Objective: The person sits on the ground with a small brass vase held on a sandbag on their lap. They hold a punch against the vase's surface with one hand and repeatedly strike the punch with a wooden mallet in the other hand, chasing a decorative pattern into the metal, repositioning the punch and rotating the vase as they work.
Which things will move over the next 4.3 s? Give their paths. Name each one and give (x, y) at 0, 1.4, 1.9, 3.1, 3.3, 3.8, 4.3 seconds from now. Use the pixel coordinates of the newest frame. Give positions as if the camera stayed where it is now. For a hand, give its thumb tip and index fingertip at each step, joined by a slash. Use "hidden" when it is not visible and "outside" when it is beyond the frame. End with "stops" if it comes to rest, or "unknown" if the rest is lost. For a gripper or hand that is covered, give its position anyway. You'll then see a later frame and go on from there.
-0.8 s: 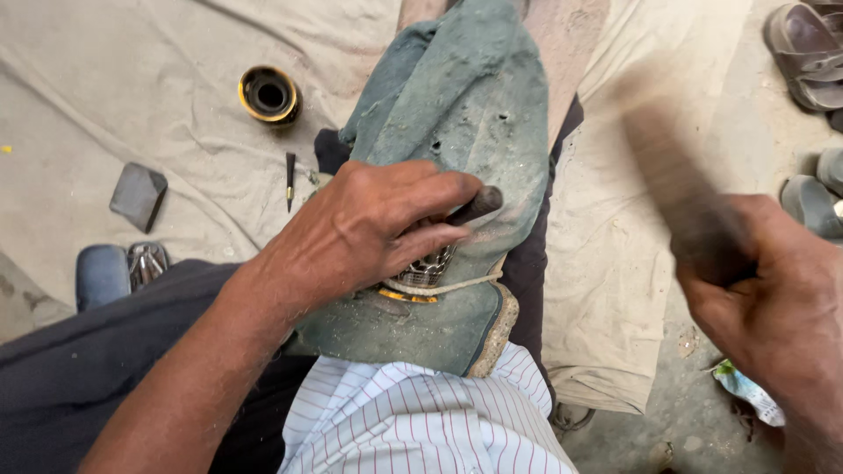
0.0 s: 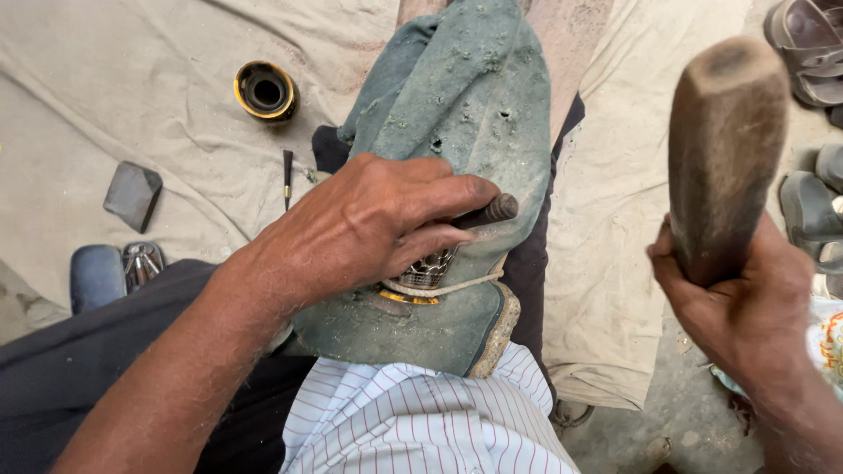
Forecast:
wooden mallet stick: (722, 165) (596, 194) (558, 277) (594, 350) (577, 362) (556, 350) (599, 259)
dark metal punch: (482, 215) (469, 213) (337, 366) (347, 234) (322, 228) (353, 182) (429, 193)
left hand: (469, 246)/(491, 199) (457, 242)/(471, 196) (375, 378)/(353, 345) (331, 237)/(341, 212) (338, 220)/(336, 200) (378, 184)/(378, 165) (421, 219)/(433, 172)
right hand: (671, 252)/(680, 225) (642, 260)/(650, 216) (532, 293)/(537, 274) (544, 366)/(555, 332) (526, 386)/(531, 343) (496, 392)/(505, 345) (541, 329)/(558, 278)

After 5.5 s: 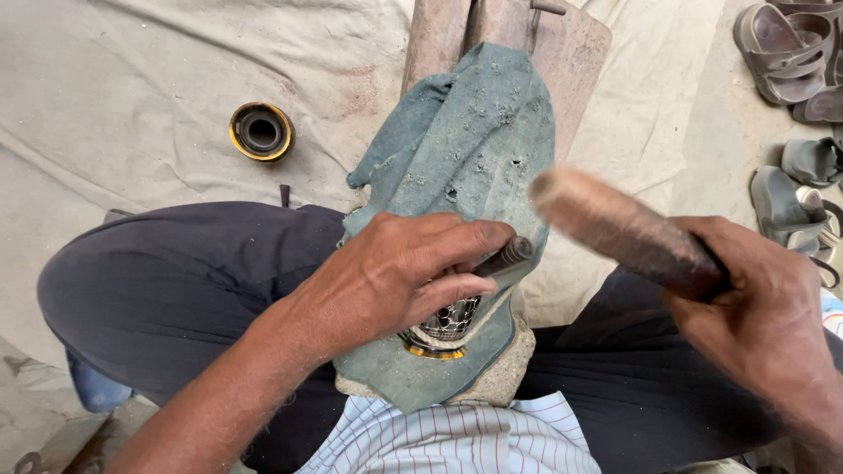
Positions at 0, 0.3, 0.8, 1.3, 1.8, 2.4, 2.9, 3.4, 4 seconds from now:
wooden mallet stick: (635, 237) (756, 183) (635, 257) (765, 252) (685, 174) (771, 123) (566, 230) (522, 228) (595, 204)
dark metal punch: (501, 259) (501, 264) (505, 267) (507, 271) (439, 275) (431, 274) (420, 286) (407, 294) (361, 280)
left hand: (492, 296)/(511, 239) (491, 302)/(512, 244) (493, 301)/(520, 244) (491, 304)/(526, 251) (446, 309)/(436, 260) (450, 304)/(430, 261) (444, 304)/(417, 278) (440, 302)/(412, 288) (388, 299)/(379, 267)
right hand: (669, 285)/(670, 245) (671, 290)/(676, 254) (669, 275)/(679, 249) (658, 277)/(677, 244) (634, 283)/(651, 235) (662, 208)/(682, 151) (633, 203)/(582, 154) (654, 241)/(561, 152) (571, 302)/(577, 259)

